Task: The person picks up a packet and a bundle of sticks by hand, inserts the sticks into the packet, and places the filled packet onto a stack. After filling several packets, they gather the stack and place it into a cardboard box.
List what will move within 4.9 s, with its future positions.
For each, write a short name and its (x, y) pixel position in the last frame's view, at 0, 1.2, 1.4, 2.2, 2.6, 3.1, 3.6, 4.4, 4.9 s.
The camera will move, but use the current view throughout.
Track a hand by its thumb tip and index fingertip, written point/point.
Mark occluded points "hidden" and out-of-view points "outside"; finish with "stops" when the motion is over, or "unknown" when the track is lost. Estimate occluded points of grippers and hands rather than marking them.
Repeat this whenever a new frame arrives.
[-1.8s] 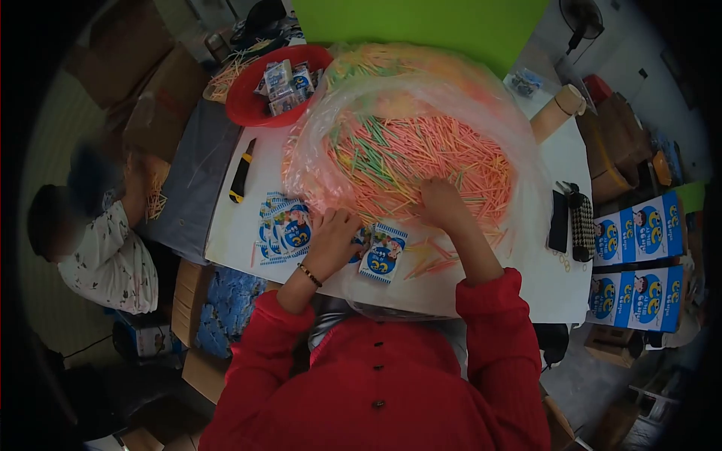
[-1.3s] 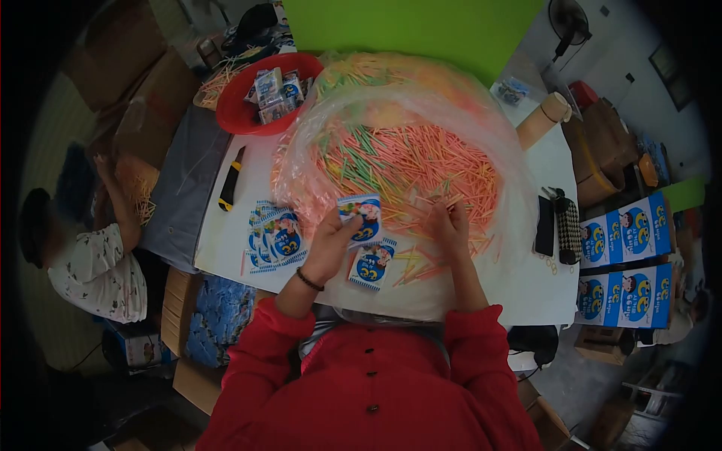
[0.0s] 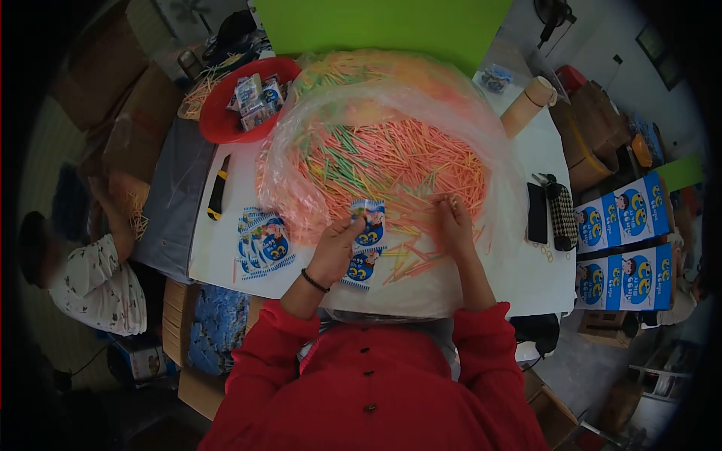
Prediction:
blue candy packet: (368, 224) (377, 238) (369, 232) (381, 237) (376, 237) (372, 233) (291, 240) (270, 244) (270, 244)
blue candy packet: (362, 265) (362, 265) (362, 265) (362, 265) (362, 265) (362, 265) (362, 265) (362, 265) (342, 249)
bundle of colored sticks: (447, 203) (419, 210) (426, 196) (401, 216) (401, 216) (382, 218) hidden hidden hidden
bundle of colored sticks: hidden hidden hidden hidden hidden hidden hidden (450, 171) (447, 185)
left hand: (361, 220)/(372, 219) (376, 244)/(382, 240) (367, 237)/(373, 236) (378, 246)/(385, 238) (378, 245)/(387, 233) (368, 234)/(377, 214) (293, 235)/(284, 218) (353, 259)/(333, 254) (344, 254)/(330, 250)
right hand: (442, 202)/(436, 201) (437, 195)/(428, 196) (421, 203)/(422, 201) (395, 219)/(389, 222) (390, 220)/(379, 201) (380, 238)/(385, 205) (403, 215)/(404, 208) (443, 190)/(445, 177) (435, 193)/(434, 187)

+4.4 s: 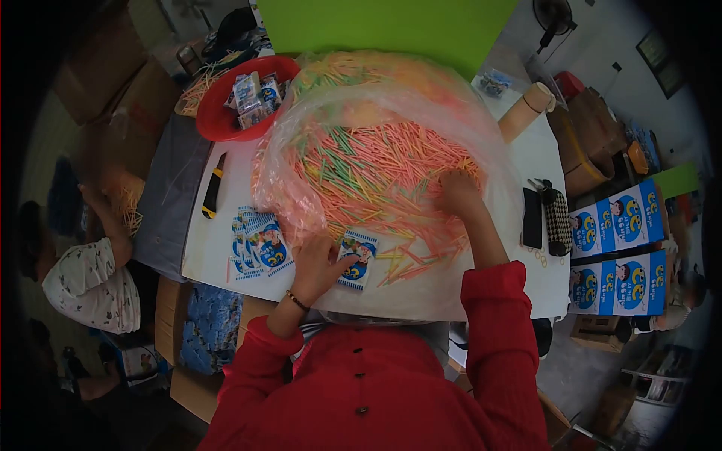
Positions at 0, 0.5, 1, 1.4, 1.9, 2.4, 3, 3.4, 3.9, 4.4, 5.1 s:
blue candy packet: (355, 259) (347, 255) (335, 235) (350, 238) (376, 217) (342, 203) (364, 245) (367, 251) (295, 253) (286, 247) hidden
bundle of colored sticks: (450, 175) (448, 190) (451, 195) (441, 190) (408, 220) (432, 206) (402, 236) (380, 251) hidden hidden hidden
left hand: (352, 262)/(333, 257) (344, 257)/(330, 253) (328, 231)/(337, 228) (342, 232)/(353, 229) (376, 202)/(389, 205) (338, 204)/(346, 201) (365, 254)/(371, 247) (367, 256)/(375, 244) (304, 254)/(296, 242) (340, 218)/(330, 197) (356, 189)/(357, 184)
right hand: (443, 194)/(446, 181) (436, 197)/(435, 191) (456, 187)/(449, 183) (434, 194)/(432, 187) (387, 230)/(381, 236) (426, 208)/(425, 205) (409, 223)/(394, 218) (367, 264)/(358, 236) (444, 219)/(441, 204) (445, 223)/(440, 217) (396, 219)/(402, 241)

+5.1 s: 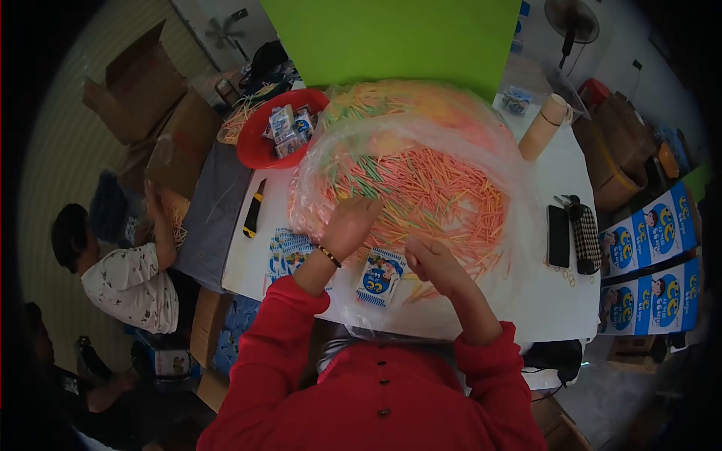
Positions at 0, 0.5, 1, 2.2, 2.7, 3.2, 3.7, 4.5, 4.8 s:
blue candy packet: (380, 277) (380, 277) (380, 277) (380, 277) (380, 277) (380, 275) (373, 262) (369, 257) (360, 253)
few orange sticks: hidden (430, 221) (424, 248) hidden hidden hidden hidden hidden hidden
bundle of colored sticks: hidden hidden hidden hidden hidden (442, 215) (448, 223) (445, 229) (451, 228)
left hand: (374, 214)/(374, 209) (417, 218)/(418, 211) (406, 255)/(412, 244) (372, 281)/(356, 275) (376, 275)/(358, 268) (368, 269)/(362, 258) (362, 259)/(362, 249) (358, 252)/(369, 249) (353, 246)/(364, 245)
right hand: (407, 241)/(414, 262) (442, 235)/(447, 260) (434, 252)/(432, 253) (470, 182)/(471, 182) (481, 164)/(482, 157) (436, 218)/(433, 212) (442, 224)/(437, 226) (440, 232)/(438, 226) (450, 228)/(443, 223)

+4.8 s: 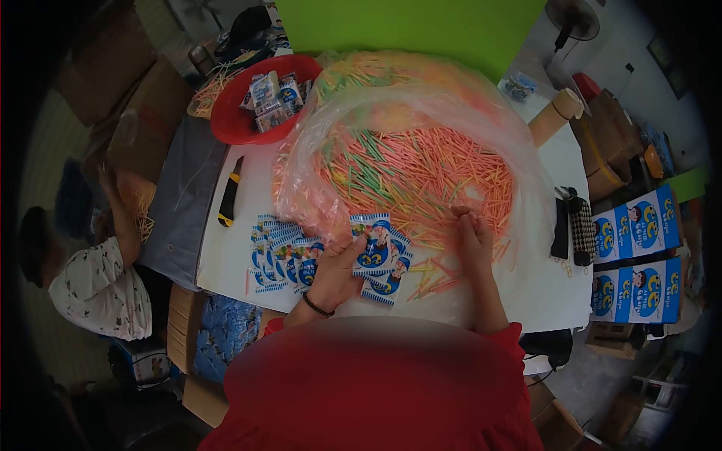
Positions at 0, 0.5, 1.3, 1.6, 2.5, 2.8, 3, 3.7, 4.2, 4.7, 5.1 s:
blue candy packet: (371, 244) (381, 256) (366, 275) (307, 256) stops
blue candy packet: hidden (383, 247) (383, 247) (383, 247) (383, 247) (388, 256) (380, 258) (389, 237) (437, 220) (397, 211) (390, 219)
bundle of colored sticks: (465, 214) (438, 236) hidden hidden hidden hidden hidden hidden hidden hidden hidden
bundle of colored sticks: hidden hidden hidden hidden hidden (462, 163) (476, 169) (457, 196) (460, 197) (461, 202) (445, 203)
left hand: (364, 236)/(377, 235) (378, 264)/(386, 256) (361, 281)/(358, 255) (310, 254)/(295, 237) (366, 250)/(368, 235) (375, 254)/(375, 242) (363, 249)/(365, 240) (378, 226)/(392, 225) (426, 208)/(441, 209) (383, 203)/(395, 200) (381, 209)/(385, 201)
right hand: (464, 215)/(455, 208) (451, 225)/(442, 222) (420, 273)/(418, 225) (476, 248)/(475, 236) (440, 166)/(449, 154) (448, 171)/(453, 162) (465, 169)/(465, 164) (462, 169)/(458, 176) (450, 183)/(442, 187) (469, 185)/(465, 186) (440, 205)/(439, 197)

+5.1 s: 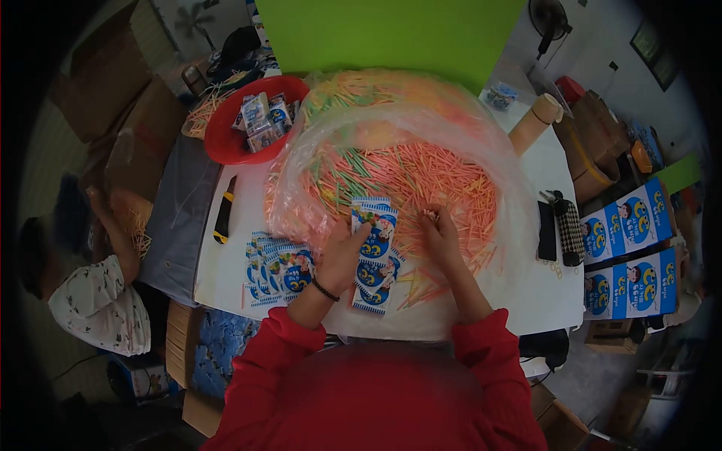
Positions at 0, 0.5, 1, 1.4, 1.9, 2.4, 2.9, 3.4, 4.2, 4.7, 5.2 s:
blue candy packet: (375, 231) (358, 225) (381, 253) (383, 257) (334, 281) (294, 270) (292, 285) stops
blue candy packet: (376, 211) (372, 237) (372, 237) (372, 237) (372, 237) (372, 237) (372, 237) (372, 237) (372, 237) (371, 234) (363, 228)
bundle of colored sticks: (430, 214) (447, 216) (419, 238) (406, 243) hidden hidden hidden hidden hidden hidden hidden
left hand: (367, 223)/(371, 215) (358, 224)/(363, 212) (378, 262)/(384, 250) (373, 268)/(383, 258) (337, 290)/(325, 265) (295, 277)/(279, 259) (293, 295)/(270, 273) (292, 282)/(265, 263) (350, 252)/(346, 237) (374, 244)/(359, 232) (362, 230)/(370, 220)
right hand: (425, 216)/(424, 209) (437, 220)/(432, 218) (430, 228)/(416, 228) (401, 249)/(393, 251) (427, 261)/(433, 220) (450, 231)/(447, 226) (416, 237)/(414, 214) (451, 202)/(450, 191) (489, 158)/(491, 149) (492, 141)/(478, 129) (450, 193)/(448, 193)

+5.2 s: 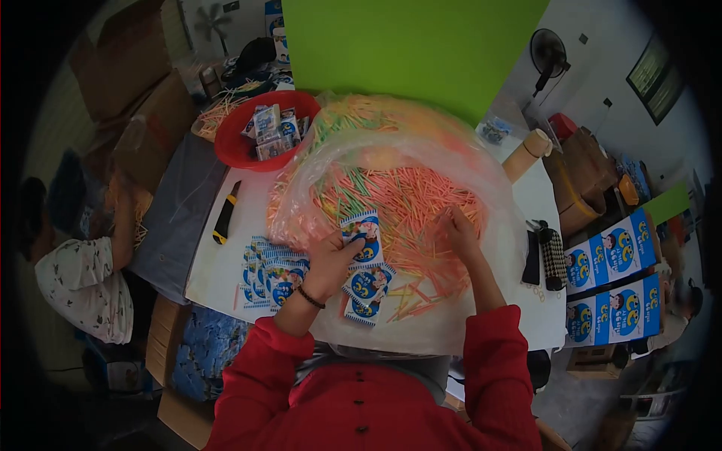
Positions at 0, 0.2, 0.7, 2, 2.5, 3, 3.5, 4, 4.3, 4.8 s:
blue candy packet: (362, 240) (369, 243) (372, 259) (388, 263) (388, 264) (386, 264) (369, 278) (302, 267) (304, 284) (304, 284)
bundle of pink sticks: (448, 216) (436, 224) (441, 226) (419, 246) (412, 248) (403, 252) (375, 273) hidden hidden hidden
bundle of colored sticks: hidden hidden hidden hidden hidden hidden hidden hidden (467, 205) (440, 238)
left hand: (362, 242)/(369, 234) (365, 241)/(374, 238) (371, 256)/(380, 257) (385, 271)/(391, 265) (385, 275)/(390, 269) (384, 272)/(391, 268) (379, 290)/(377, 256) (320, 265)/(317, 245) (367, 279)/(354, 265) (369, 271)/(362, 264)
right hand: (443, 217)/(440, 216) (429, 226)/(426, 224) (445, 223)/(436, 223) (424, 235)/(413, 237) (418, 234)/(406, 235) (389, 259)/(384, 249) (388, 283)/(389, 271) (463, 223)/(463, 217) (467, 205)/(465, 200) (436, 236)/(432, 234)

